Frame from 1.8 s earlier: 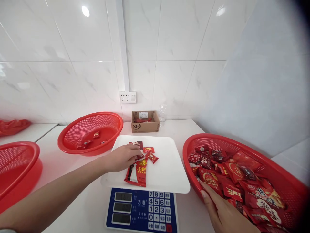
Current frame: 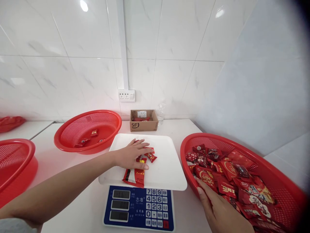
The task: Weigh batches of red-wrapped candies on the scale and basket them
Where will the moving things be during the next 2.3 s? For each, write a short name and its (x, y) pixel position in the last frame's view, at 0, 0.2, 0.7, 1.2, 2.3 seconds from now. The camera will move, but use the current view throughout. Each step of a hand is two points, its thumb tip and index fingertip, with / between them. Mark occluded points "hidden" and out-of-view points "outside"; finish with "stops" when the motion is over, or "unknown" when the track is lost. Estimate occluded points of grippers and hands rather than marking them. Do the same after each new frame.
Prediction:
large red packet with yellow lettering: (135, 173) (136, 173) (139, 169) (137, 169) (130, 150)
left hand: (148, 170)/(154, 152) (150, 171)/(155, 153) (150, 164)/(154, 154) (149, 173)/(154, 152) (156, 162)/(157, 149)

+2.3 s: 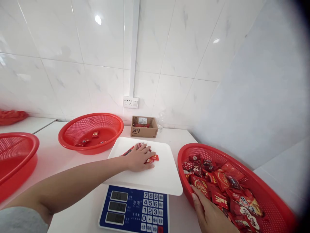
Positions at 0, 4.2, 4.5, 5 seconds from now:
large red packet with yellow lettering: (132, 153) (152, 158) (154, 157) (151, 161)
dark red candy packet with checkered end: hidden (145, 169) (149, 174) (136, 168)
left hand: (155, 166)/(156, 155) (157, 159)/(155, 149) (162, 159)/(157, 149) (153, 167)/(158, 156)

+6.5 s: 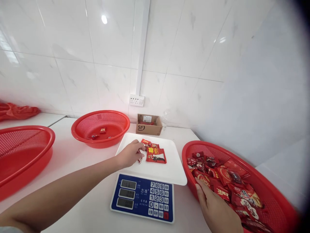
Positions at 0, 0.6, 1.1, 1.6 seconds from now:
dark red candy packet with checkered end: (142, 154) (154, 184) (142, 166) (147, 163)
left hand: (142, 154)/(144, 153) (155, 180)/(160, 178) (146, 166)/(147, 162) (145, 155)/(148, 158)
right hand: (198, 186)/(195, 180) (164, 186)/(163, 196) (145, 169)/(151, 185) (149, 160)/(154, 171)

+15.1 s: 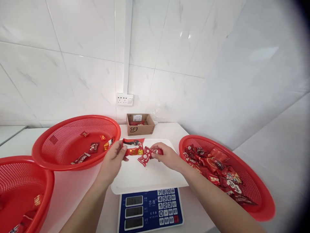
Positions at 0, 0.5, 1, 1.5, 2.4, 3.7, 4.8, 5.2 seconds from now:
large red packet with gold lettering: (133, 147) (114, 141) (114, 142) (114, 142) (138, 158) (141, 164) stops
red candy packet with white dots: (145, 156) (143, 159) (146, 150) stops
dark red candy packet with white label: (156, 151) (154, 163) (153, 154) (155, 150) hidden (157, 152) stops
left hand: (130, 147)/(129, 146) (108, 141)/(114, 136) (109, 140)/(112, 138) (108, 140)/(112, 137) (135, 155)/(135, 148) (140, 169)/(146, 164) (139, 162)/(139, 153) (141, 164)/(141, 155)
right hand: (153, 155)/(151, 149) (153, 163)/(148, 158) (154, 154)/(147, 149) (159, 153)/(151, 145) (152, 160)/(149, 147) (151, 176)/(145, 163) (199, 159)/(196, 154) (198, 157)/(196, 152)

